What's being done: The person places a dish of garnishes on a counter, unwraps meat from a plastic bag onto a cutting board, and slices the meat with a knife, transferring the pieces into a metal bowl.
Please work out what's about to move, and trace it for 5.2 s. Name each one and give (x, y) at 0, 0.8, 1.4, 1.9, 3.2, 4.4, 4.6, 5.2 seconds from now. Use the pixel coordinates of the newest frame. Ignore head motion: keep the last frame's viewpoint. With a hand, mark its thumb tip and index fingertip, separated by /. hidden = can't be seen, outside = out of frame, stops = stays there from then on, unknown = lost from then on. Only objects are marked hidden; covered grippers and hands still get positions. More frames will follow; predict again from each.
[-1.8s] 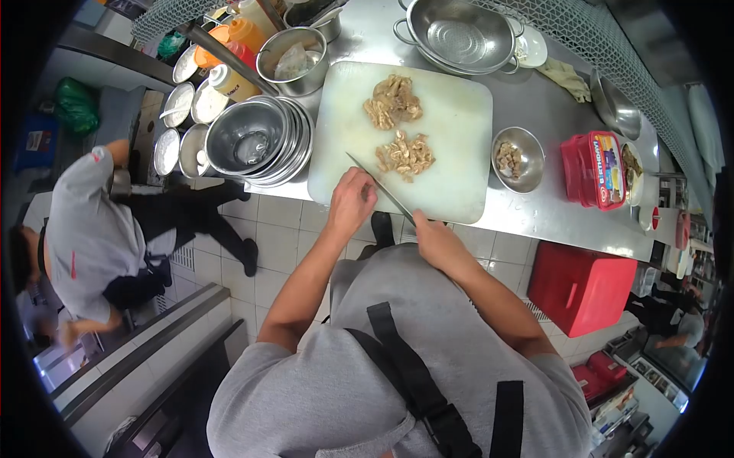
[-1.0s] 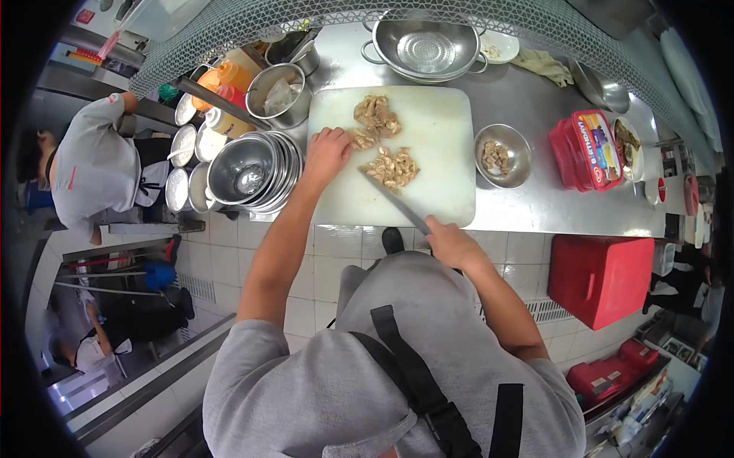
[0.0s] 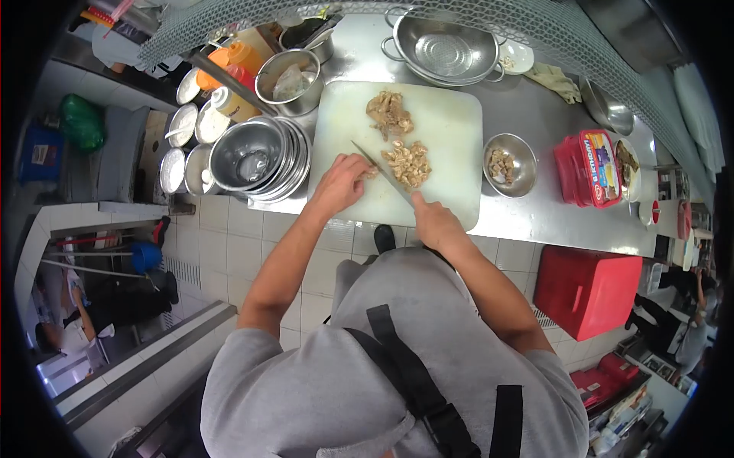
yellow-handled kitchen knife: (397, 185) (399, 199) (400, 197) (398, 199) (411, 202) (388, 194) (389, 195) (402, 212)
pale piece of cooked meat: (369, 172) (367, 182) (366, 182) (368, 185) (355, 181) (367, 187) (363, 182) (365, 198)
left hand: (357, 183)/(369, 171) (366, 190)/(368, 175) (356, 193)/(365, 182) (365, 196)/(368, 184) (355, 190)/(355, 178) (361, 193)/(365, 185) (360, 195)/(365, 187) (366, 201)/(368, 191)
right hand: (423, 219)/(419, 207) (426, 232)/(423, 222) (435, 228)/(427, 216) (433, 230)/(428, 219) (427, 231)/(430, 223) (422, 227)/(417, 218) (422, 222)/(417, 212) (435, 247)/(430, 232)

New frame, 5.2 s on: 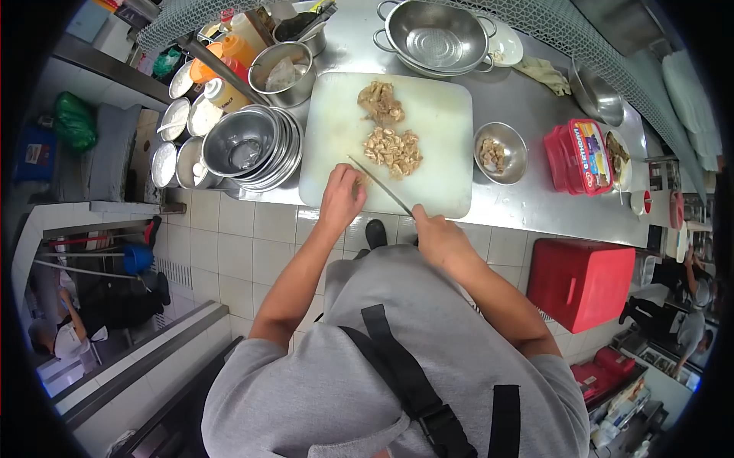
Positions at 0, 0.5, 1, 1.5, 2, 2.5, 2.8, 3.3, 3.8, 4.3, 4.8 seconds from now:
yellow-handled kitchen knife: (395, 198) (384, 197) (381, 187) (365, 178) (373, 182) (383, 187) (390, 195) (400, 199) (456, 190) (468, 187) (445, 193)
heap of chopped meat: (393, 150) (393, 150) (393, 150) (393, 150) (393, 150) (393, 150) (393, 150) (393, 150) (405, 152) (409, 158) (408, 151)
pale piece of cooked meat: (357, 185) (356, 182) (352, 177) (351, 176) (354, 170) (361, 176) hidden hidden hidden hidden hidden
left hand: (358, 189)/(359, 178) (356, 185)/(358, 177) (348, 185)/(347, 175) (350, 181)/(351, 173) (350, 173)/(352, 170) (354, 180)/(358, 173) (376, 145)/(372, 125) (365, 134)/(354, 111) (397, 144)/(391, 130) (406, 168)/(386, 147) (416, 150)/(405, 138)
right hand: (428, 232)/(423, 218) (408, 222)/(407, 214) (411, 220)/(408, 208) (389, 207)/(388, 200) (396, 211)/(397, 203) (409, 217)/(406, 205) (414, 226)/(411, 214) (418, 226)/(421, 222) (469, 215)/(474, 210) (481, 206)/(480, 205) (451, 203)/(455, 205)

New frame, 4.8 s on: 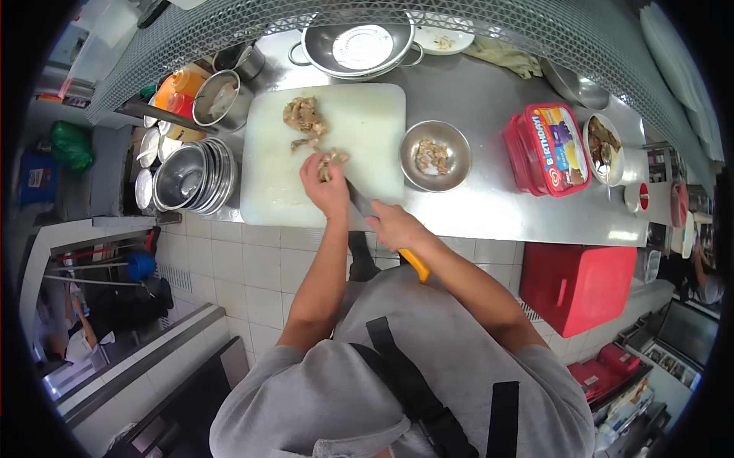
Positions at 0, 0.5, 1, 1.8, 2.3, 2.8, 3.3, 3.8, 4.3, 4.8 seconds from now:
yellow-handled kitchen knife: (365, 207) (433, 192) (454, 191) (370, 219) (485, 221) (399, 221) (423, 220) (456, 200) (371, 202) (369, 200)
heap of chopped meat: (331, 165) (395, 137) (432, 155) stops
thin strip of cooked meat: (302, 143) (302, 143) (302, 143) (302, 143) (302, 143) (302, 143) (302, 143) (304, 147) (341, 189) (336, 194)
left hand: (335, 164)/(323, 154) (401, 132)/(393, 122) (337, 143)/(334, 133) (342, 169)/(336, 159) (414, 125)/(415, 115) (329, 191)/(334, 172) (384, 177)/(383, 159) (301, 154)/(300, 145) (343, 198)/(341, 192) (340, 204)/(342, 199)
right hand: (369, 218)/(378, 218) (438, 217)/(444, 208) (462, 213)/(464, 214) (378, 232)/(384, 236) (485, 250)/(487, 255) (418, 238)/(417, 241) (438, 244)/(439, 245) (467, 233)/(468, 231) (409, 230)/(401, 219) (395, 224)/(402, 217)

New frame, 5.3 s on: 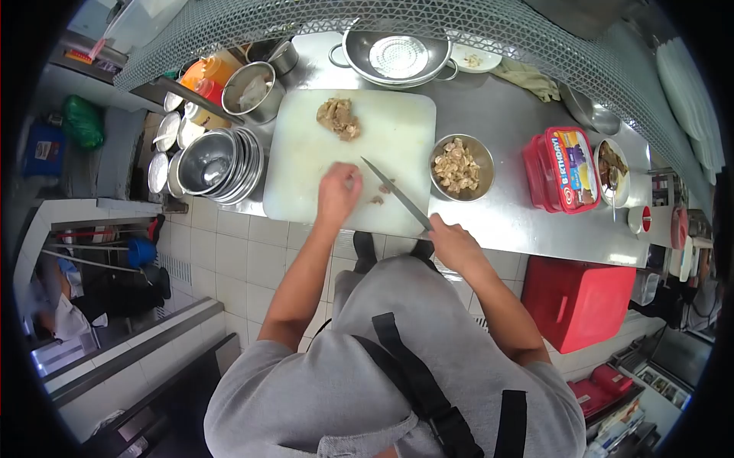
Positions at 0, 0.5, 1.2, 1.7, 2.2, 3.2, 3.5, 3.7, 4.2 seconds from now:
yellow-handled kitchen knife: (412, 207) (416, 220) (397, 192) (400, 191) (381, 191) (386, 210) (379, 197) (381, 206) (384, 197)
chunk of cooked meat: (350, 132) (346, 122) (370, 173) (367, 181) (364, 180) (363, 194) stops
left hand: (359, 178)/(358, 173) (356, 138)/(359, 128) (366, 181)/(368, 171) (349, 194)/(356, 188) (358, 195)/(361, 188) (358, 202)/(358, 193) stops
right hand: (435, 237)/(434, 228) (438, 249)/(439, 239) (425, 223)/(424, 214) (427, 221)/(425, 211) (412, 216)/(408, 208) (413, 237)/(410, 227) (408, 223)/(407, 214) (412, 236)/(410, 227) (405, 225)/(409, 217)

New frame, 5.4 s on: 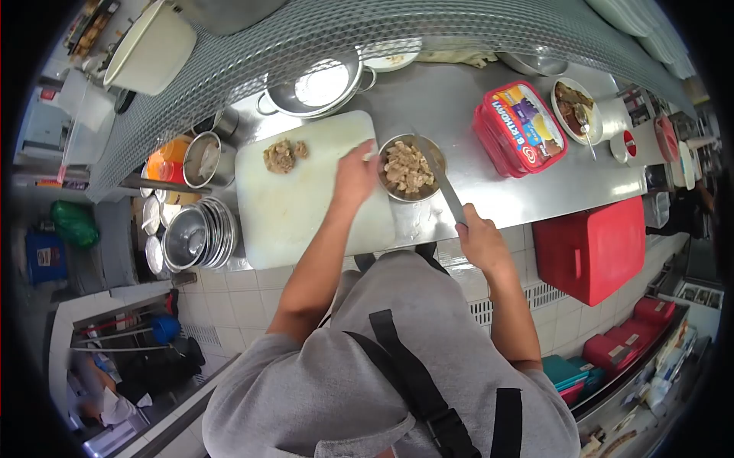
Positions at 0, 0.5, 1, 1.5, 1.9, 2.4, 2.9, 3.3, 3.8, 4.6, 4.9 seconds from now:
yellow-handled kitchen knife: (450, 197) (456, 193) (461, 193) (378, 216) (362, 209) (360, 210) (399, 210) (396, 216) (387, 218) (356, 213) (369, 211)
small chunk of cooked meat: (300, 149) (300, 149) (301, 146) (350, 202) (338, 198) (338, 200) (338, 208) (341, 206) (341, 210) (340, 211) (340, 203)
left hand: (377, 162)/(374, 144) (351, 180)/(355, 171) (312, 157)/(313, 146) (347, 214)/(346, 204) (339, 207)/(338, 200) (335, 209)/(336, 201) (335, 197)/(336, 187) (340, 201)/(338, 193) (234, 163)/(234, 158) (339, 216)/(337, 210) (340, 218)/(340, 208)
right hand: (458, 228)/(466, 216) (466, 221)/(473, 212) (470, 222)/(477, 213) (418, 243)/(412, 229) (397, 239)/(391, 228) (388, 234)/(387, 224) (414, 236)/(420, 227) (414, 243)/(421, 234) (411, 246)/(414, 234) (391, 237)/(388, 229) (393, 234)/(395, 224)

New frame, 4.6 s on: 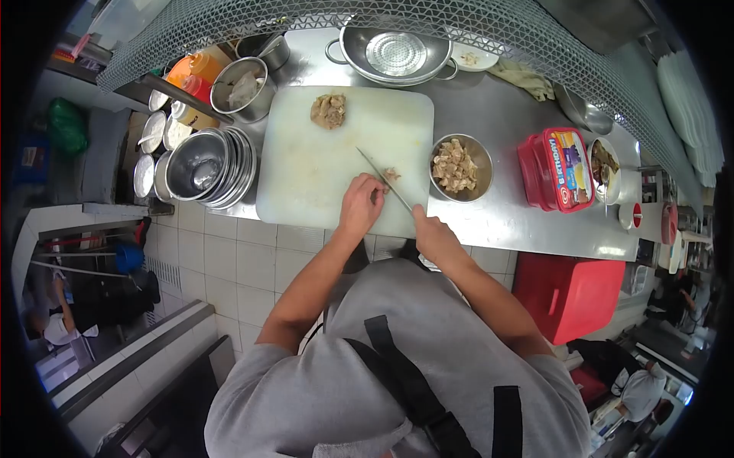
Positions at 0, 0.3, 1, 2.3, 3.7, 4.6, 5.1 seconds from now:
yellow-handled kitchen knife: (397, 194) (415, 197) (456, 208) (419, 211) (362, 207) (376, 217) (380, 224)
pile of cooked meat chunks: (329, 111) (329, 111) (329, 111) (320, 157) (357, 140) stops
small chunk of cooked meat: (383, 187) (390, 179) (433, 168) hidden hidden hidden hidden
slice of cooked meat: hidden hidden hidden (349, 168) (338, 202) (346, 194) (350, 196)
left hand: (378, 192)/(379, 185) (381, 194)/(386, 185) (439, 176)/(434, 161) (330, 162)/(323, 151) (337, 209)/(333, 197) (339, 209)/(344, 201) (336, 212)/(347, 206)
right hand: (425, 229)/(424, 220) (432, 226)/(435, 217) (466, 243)/(469, 232) (439, 244)/(441, 231) (386, 242)/(384, 231) (400, 253)/(399, 240) (394, 251)/(399, 243)

